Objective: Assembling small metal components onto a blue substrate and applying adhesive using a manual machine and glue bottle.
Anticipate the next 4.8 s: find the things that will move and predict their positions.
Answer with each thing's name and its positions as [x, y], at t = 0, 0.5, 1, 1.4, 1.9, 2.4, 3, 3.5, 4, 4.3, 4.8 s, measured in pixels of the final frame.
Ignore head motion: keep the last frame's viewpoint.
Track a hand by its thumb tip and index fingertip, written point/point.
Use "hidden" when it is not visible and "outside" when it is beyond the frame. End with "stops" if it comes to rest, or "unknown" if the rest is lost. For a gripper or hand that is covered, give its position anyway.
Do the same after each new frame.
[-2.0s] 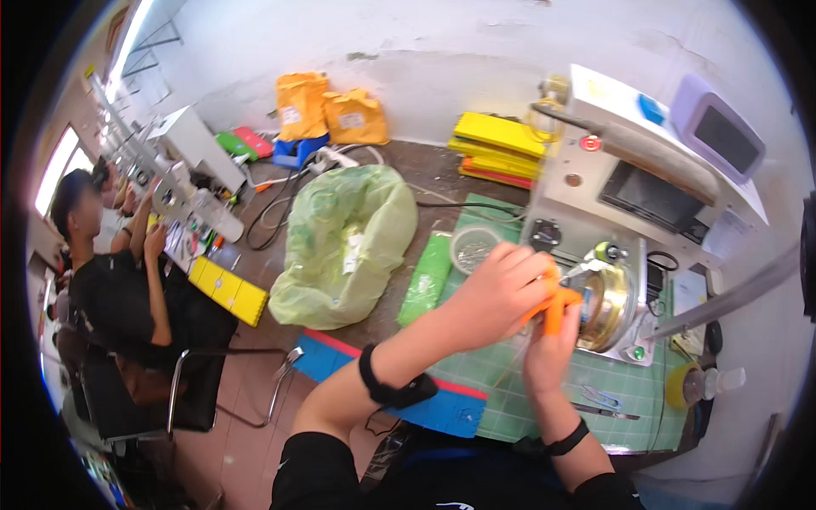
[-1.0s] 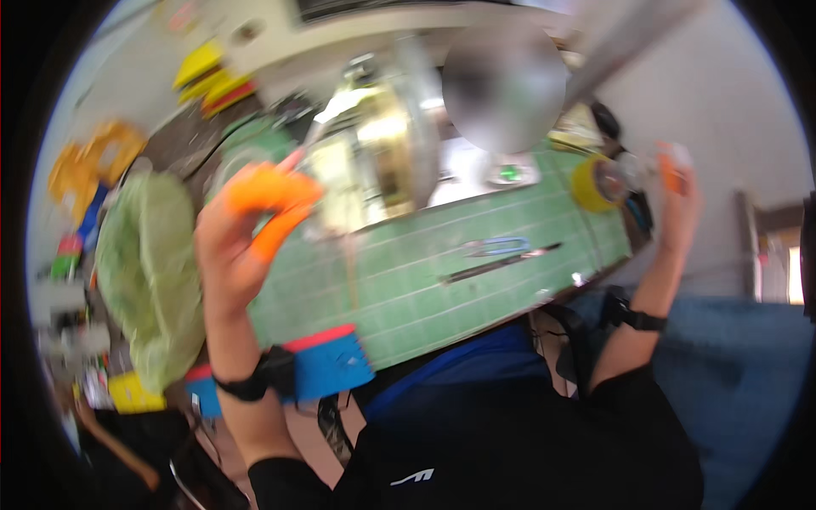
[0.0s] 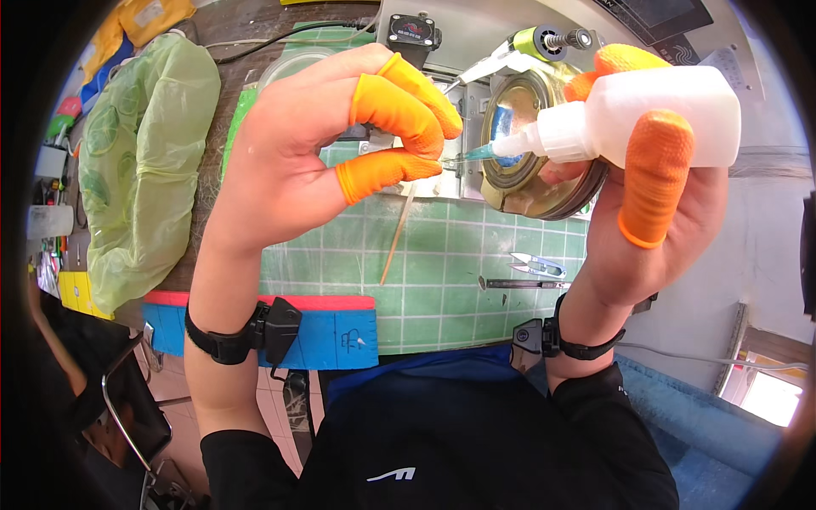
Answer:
white plastic glue bottle: [644, 119] [631, 118] [643, 242] [726, 261] [697, 250] stops
long flat metal blade: [524, 283] [524, 283] [524, 283] [524, 283] [524, 283] [550, 267] [637, 204] [626, 218] [595, 224] [730, 350] [519, 283]
left hand: [416, 168]/[417, 146] [413, 168]/[415, 147] [377, 171]/[372, 149] [340, 145]/[333, 128] [379, 161]/[375, 139] [424, 169]/[418, 147] [424, 170]/[420, 149] [422, 172]/[417, 150] [425, 174]/[422, 146] [426, 174]/[422, 146] [420, 167]/[427, 145]
right hand: [677, 149]/[660, 76] [663, 173]/[651, 78] [663, 270]/[662, 209] [721, 256]/[724, 250] [563, 303]/[566, 290] [537, 337]/[548, 316] [513, 197]/[565, 142] [490, 213]/[539, 150] [460, 204]/[489, 154] [622, 321]/[638, 288] [584, 214]/[605, 199]

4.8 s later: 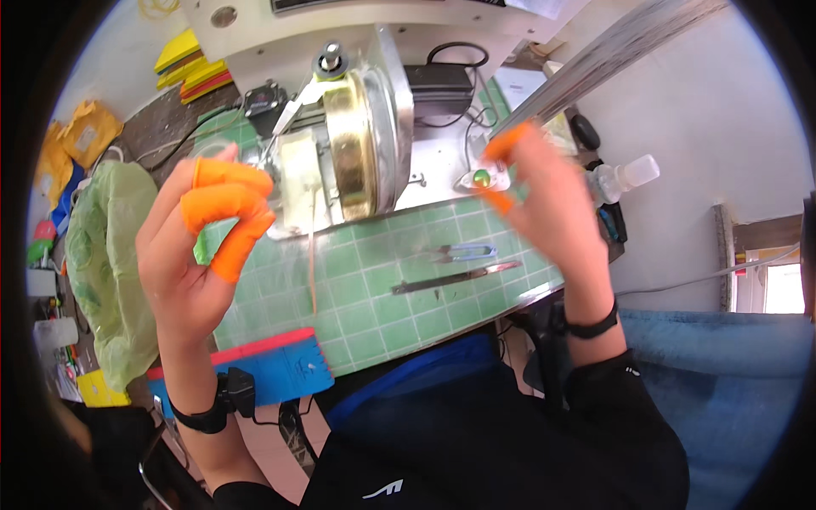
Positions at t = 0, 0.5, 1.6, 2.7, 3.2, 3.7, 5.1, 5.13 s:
small metal hook with line: hidden hidden [371, 476] [402, 462] [395, 457] [356, 441] hidden hidden
left hand: [270, 214]/[257, 200] [143, 303]/[118, 282] [382, 472]/[356, 464] [404, 461]/[376, 453] [392, 464]/[352, 449] [340, 451]/[307, 432] [295, 402]/[278, 396] [294, 402]/[281, 395]
right hand: [490, 189]/[504, 165] [574, 186]/[585, 179] [390, 484]/[371, 456] [410, 470]/[399, 442] [400, 462]/[404, 455] [390, 431]/[376, 427] [353, 371]/[316, 348] [353, 371]/[316, 348]

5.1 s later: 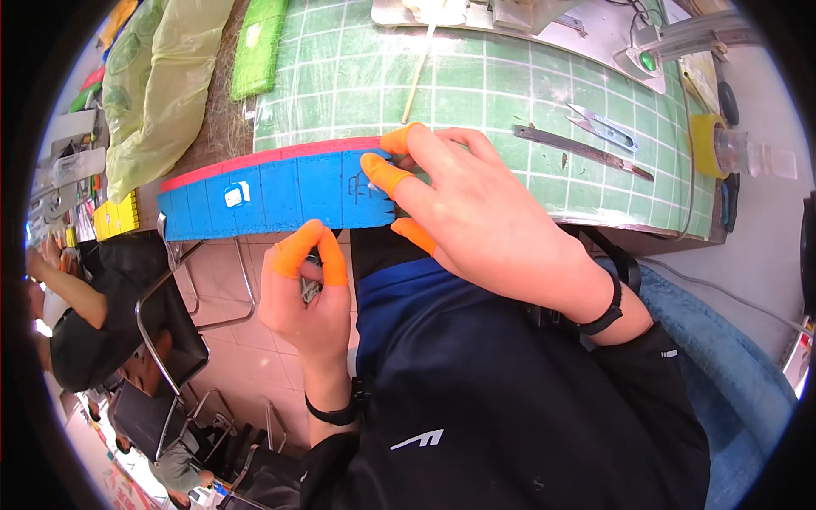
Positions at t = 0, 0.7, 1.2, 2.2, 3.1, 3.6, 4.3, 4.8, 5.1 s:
left hand: [326, 242]/[311, 224] [251, 305]/[224, 278] [397, 357]/[411, 192] outside outside outside outside outside outside
right hand: [419, 217]/[383, 166] [415, 213]/[383, 158] [414, 326]/[427, 264] [433, 136]/[425, 98] [461, 147]/[449, 107] [471, 132]/[466, 105] unknown

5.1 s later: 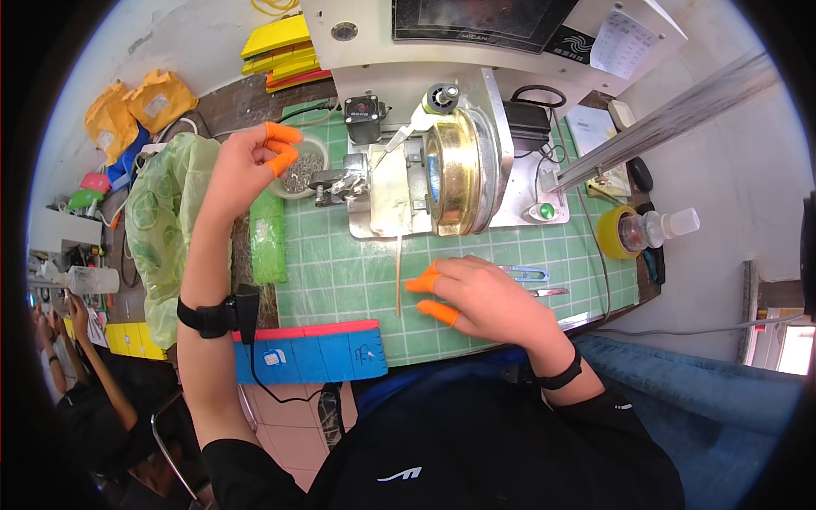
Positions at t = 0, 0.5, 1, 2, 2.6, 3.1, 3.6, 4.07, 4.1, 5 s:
small silver metal hook: [300, 145] [324, 240] [348, 293] [363, 172] [367, 174] [368, 183] [366, 181] [368, 184] [368, 184] hidden
left hand: [291, 156]/[298, 138] [310, 245]/[300, 219] [334, 316]/[322, 289] [344, 183]/[351, 167] [344, 182]/[348, 168] [339, 199]/[343, 181] [341, 225]/[345, 192] [336, 226]/[342, 198] [335, 226]/[341, 198] [331, 255]/[332, 222]
right hand: [427, 310]/[420, 289] [391, 305]/[386, 275] [361, 298]/[366, 286] [379, 209]/[381, 183] [370, 190]/[376, 177] [367, 194]/[377, 179] [370, 192]/[378, 178] [398, 181]/[377, 173] [397, 180]/[376, 173] [418, 383]/[418, 370]

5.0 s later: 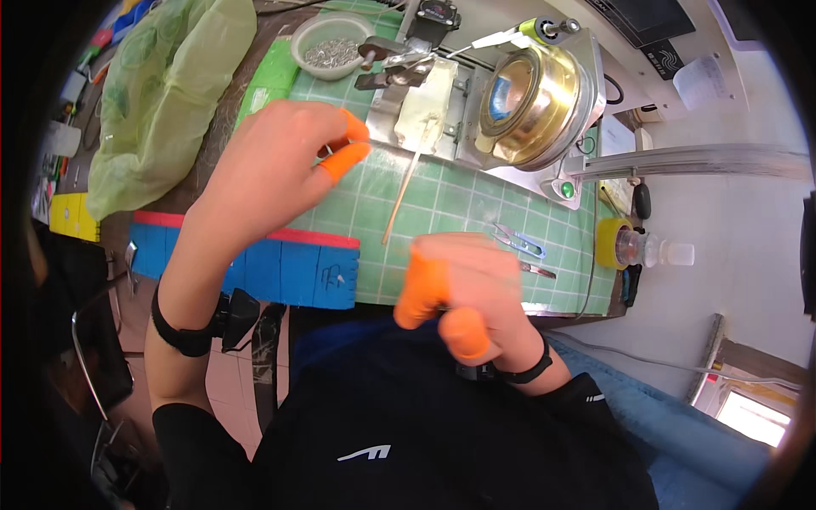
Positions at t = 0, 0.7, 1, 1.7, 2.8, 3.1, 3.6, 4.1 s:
left hand: [339, 147]/[355, 109] [468, 149]/[471, 137] [422, 159]/[437, 146] [226, 168]/[245, 119] [430, 216]/[511, 177] [444, 221]/[510, 190] [440, 210]/[489, 185] [612, 372]/[668, 262]
right hand: [455, 322]/[418, 311] [544, 262]/[492, 283] [557, 252]/[506, 271] [597, 267]/[535, 279] [789, 182]/[787, 178] [796, 222]/[796, 215] unknown

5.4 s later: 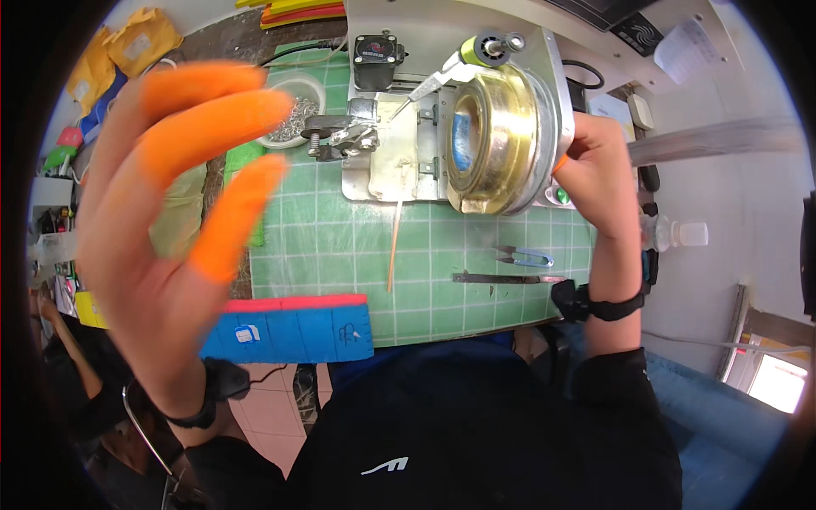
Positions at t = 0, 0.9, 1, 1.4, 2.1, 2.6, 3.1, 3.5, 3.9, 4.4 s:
left hand: [245, 172]/[257, 110] [282, 175]/[294, 141] [249, 170]/[258, 138] [257, 175]/[267, 144] [251, 168]/[262, 140] [247, 163]/[253, 135] [194, 219]/[194, 189] [273, 159]/[287, 103] [314, 147]/[337, 90] [373, 50]/[417, 39]
right hand: [527, 146]/[524, 137] [546, 161]/[552, 149] [549, 161]/[559, 147] [566, 163]/[572, 147] [626, 178]/[631, 167] [593, 190]/[597, 179] [662, 232]/[663, 205] [347, 207]/[364, 154] [368, 151]/[375, 126] [385, 124]/[380, 99]

